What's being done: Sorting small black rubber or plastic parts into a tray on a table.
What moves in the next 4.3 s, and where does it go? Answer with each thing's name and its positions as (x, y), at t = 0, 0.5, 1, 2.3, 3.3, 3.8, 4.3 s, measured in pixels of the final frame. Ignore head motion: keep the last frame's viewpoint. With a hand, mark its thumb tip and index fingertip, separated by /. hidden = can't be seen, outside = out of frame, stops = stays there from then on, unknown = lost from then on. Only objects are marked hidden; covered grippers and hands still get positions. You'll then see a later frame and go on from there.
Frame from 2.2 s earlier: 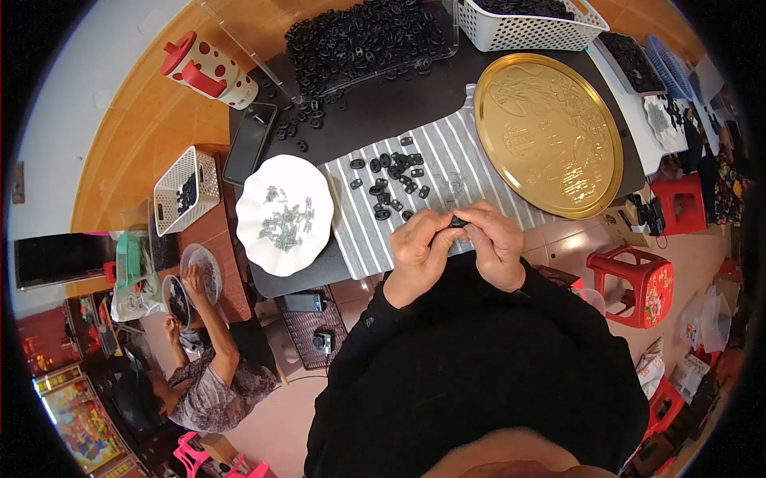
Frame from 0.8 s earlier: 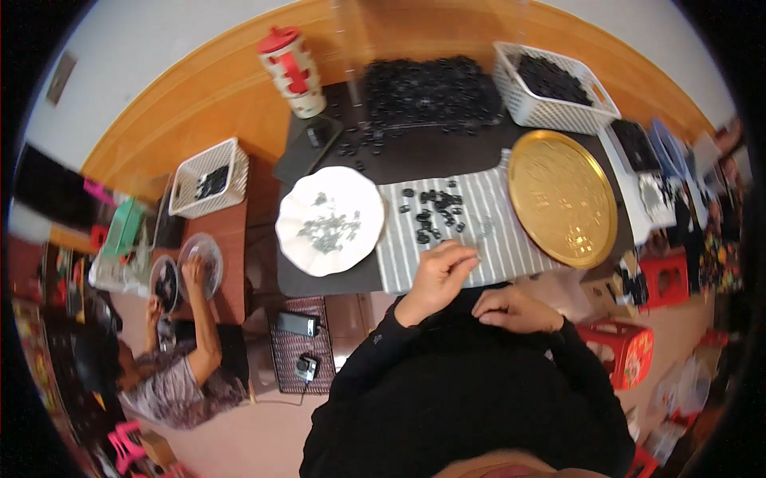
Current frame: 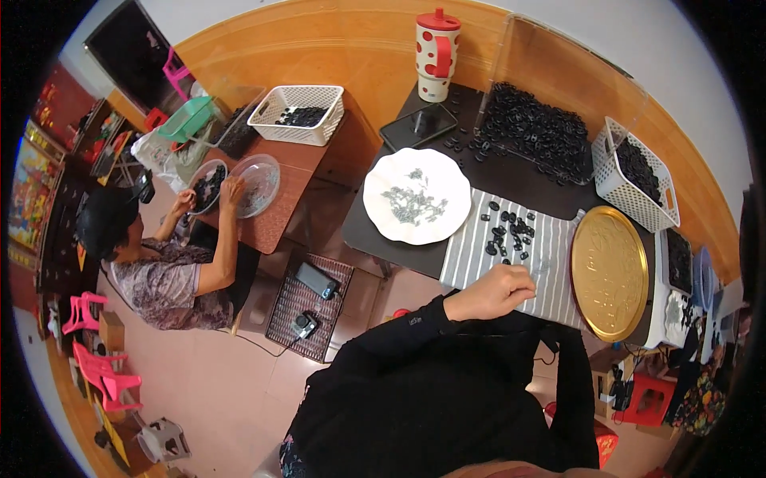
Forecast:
left hand: (531, 295)/(530, 292) (530, 290)/(530, 286) (530, 288)/(530, 283) (518, 281)/(521, 277) (487, 254)/(487, 238) (486, 257)/(488, 248) (484, 260)/(496, 248)
right hand: (547, 307)/(552, 296) (561, 337)/(563, 327) (522, 313)/(521, 302) (529, 330)/(530, 321) (544, 333)/(549, 318) (538, 288)/(538, 279) (531, 285)/(529, 279)

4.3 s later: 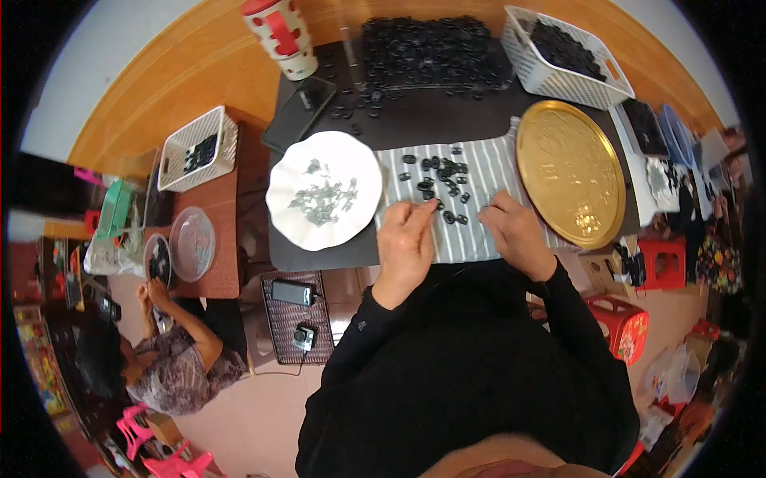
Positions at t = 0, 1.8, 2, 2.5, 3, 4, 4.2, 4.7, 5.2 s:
black oval plastic shell: hidden (430, 218) (436, 221) (443, 218) (449, 205) hidden hidden hidden hidden
left hand: (428, 220)/(436, 204) (427, 224)/(432, 208) (428, 225)/(432, 209) (437, 223)/(442, 208) (463, 223)/(461, 208) (464, 221)/(469, 207) stops
right hand: (492, 223)/(488, 218) (502, 218)/(498, 215) (505, 219)/(501, 216) (498, 221)/(493, 218) (497, 222)/(493, 214) (496, 216)/(494, 214) (500, 214)/(495, 212) (480, 215)/(475, 214) (474, 217)/(477, 219)

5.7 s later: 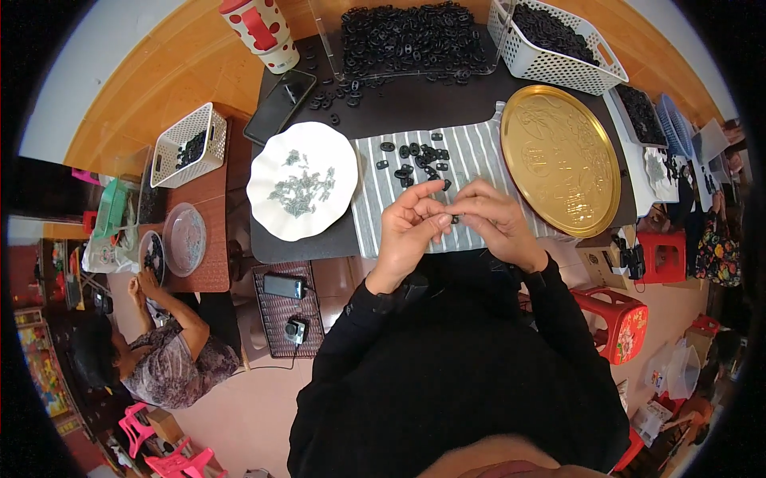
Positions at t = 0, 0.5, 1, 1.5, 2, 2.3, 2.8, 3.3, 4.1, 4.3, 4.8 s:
small black plastic insert: (454, 219) (450, 224) (389, 217) (403, 218) (404, 214) (421, 214) (449, 214) stops
black oval plastic shell: (429, 204) (429, 204) (429, 204) (450, 200) (470, 196) (478, 188) (461, 194) (454, 199) stops
left hand: (444, 213)/(440, 182) (447, 231)/(452, 218) (380, 220)/(384, 213) (391, 222)/(392, 213) (394, 212)/(394, 198) (422, 211)/(420, 192) (441, 212)/(440, 191) (442, 212)/(442, 190) (443, 212)/(445, 193) stops
right hand: (466, 219)/(452, 210) (460, 228)/(460, 223) (443, 210)/(444, 202) (435, 214)/(433, 207) (466, 203)/(465, 194) (478, 194)/(474, 185) (466, 199)/(463, 189) (462, 202)/(456, 195) (456, 214)/(455, 195) (457, 215)/(454, 196) (452, 220)/(452, 196)

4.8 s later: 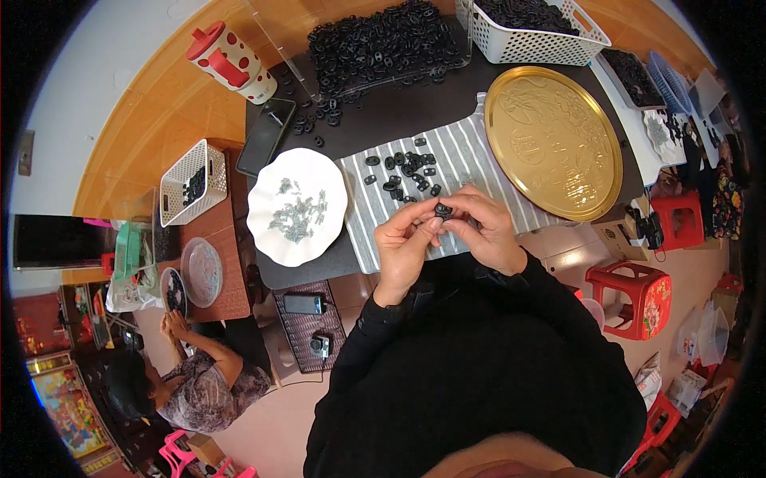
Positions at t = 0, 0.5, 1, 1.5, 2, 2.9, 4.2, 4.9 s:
black oval plastic shell: (443, 210) (442, 211) (443, 216) (444, 223) (459, 225) hidden hidden hidden
left hand: (439, 222)/(438, 199) (439, 222)/(437, 201) (438, 226)/(435, 209) (440, 230)/(439, 216) (445, 232)/(445, 212) (440, 447)/(431, 463) (406, 228)/(409, 214) (435, 235)/(433, 218)
right hand: (446, 225)/(442, 201) (447, 223)/(441, 200) (449, 223)/(442, 204) (451, 225)/(446, 211) (473, 226)/(463, 212) (452, 224)/(443, 212) (477, 210)/(478, 207) (443, 223)/(444, 226)

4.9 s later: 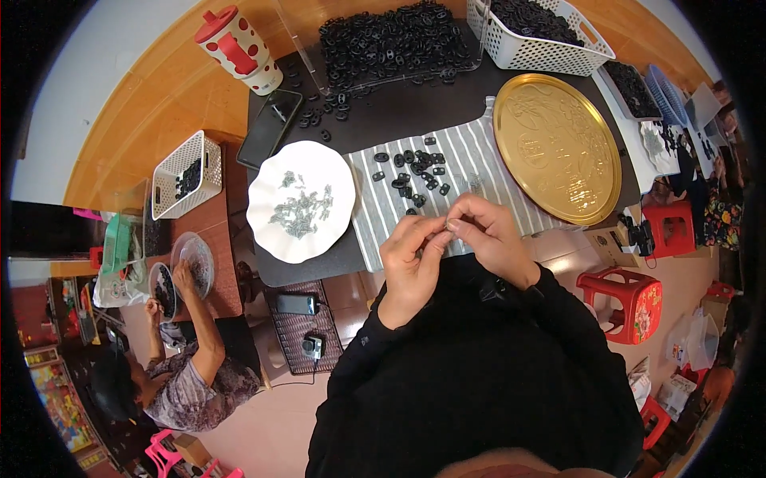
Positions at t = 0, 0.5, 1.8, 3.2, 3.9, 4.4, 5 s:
black oval plastic shell: hidden hidden hidden hidden (411, 215) (414, 214) (424, 205)
small black plastic insert: (444, 189) hidden (444, 216) (444, 220) (452, 215) (449, 217) (445, 223)
left hand: (445, 234)/(444, 217) (419, 222)/(424, 222) (432, 224)/(434, 222) (440, 229)/(440, 220) (418, 225)/(405, 214) (413, 224)/(412, 213) (421, 213)/(420, 192)
right hand: (453, 223)/(453, 225) (450, 198)/(451, 191) (450, 221)/(446, 211) (449, 225)/(447, 216) (457, 219)/(452, 210) (455, 217)/(450, 209) (451, 224)/(448, 216)

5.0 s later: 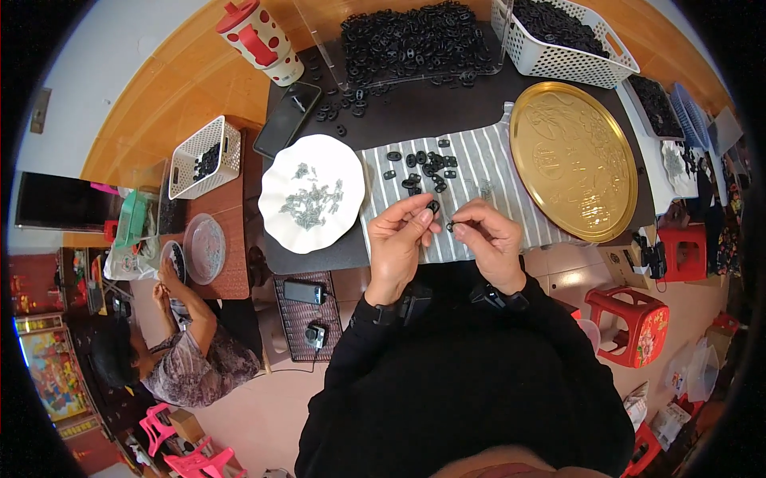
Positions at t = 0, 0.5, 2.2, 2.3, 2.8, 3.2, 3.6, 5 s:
black oval plastic shell: (432, 207) (440, 212) (447, 222) (446, 222) (446, 227) (475, 238) hidden hidden
left hand: (428, 214)/(429, 194) (434, 222)/(433, 203) (448, 238)/(445, 211) (448, 238)/(445, 211) (445, 238)/(445, 218) (456, 241)/(451, 200) (452, 244)/(453, 215) (433, 228)/(434, 214)
right hand: (457, 228)/(454, 219) (454, 230)/(452, 222) (451, 232)/(452, 218) (451, 233)/(451, 219) (450, 231)/(454, 222) (484, 228)/(480, 214) (541, 166)/(531, 137) (443, 178)/(438, 164)

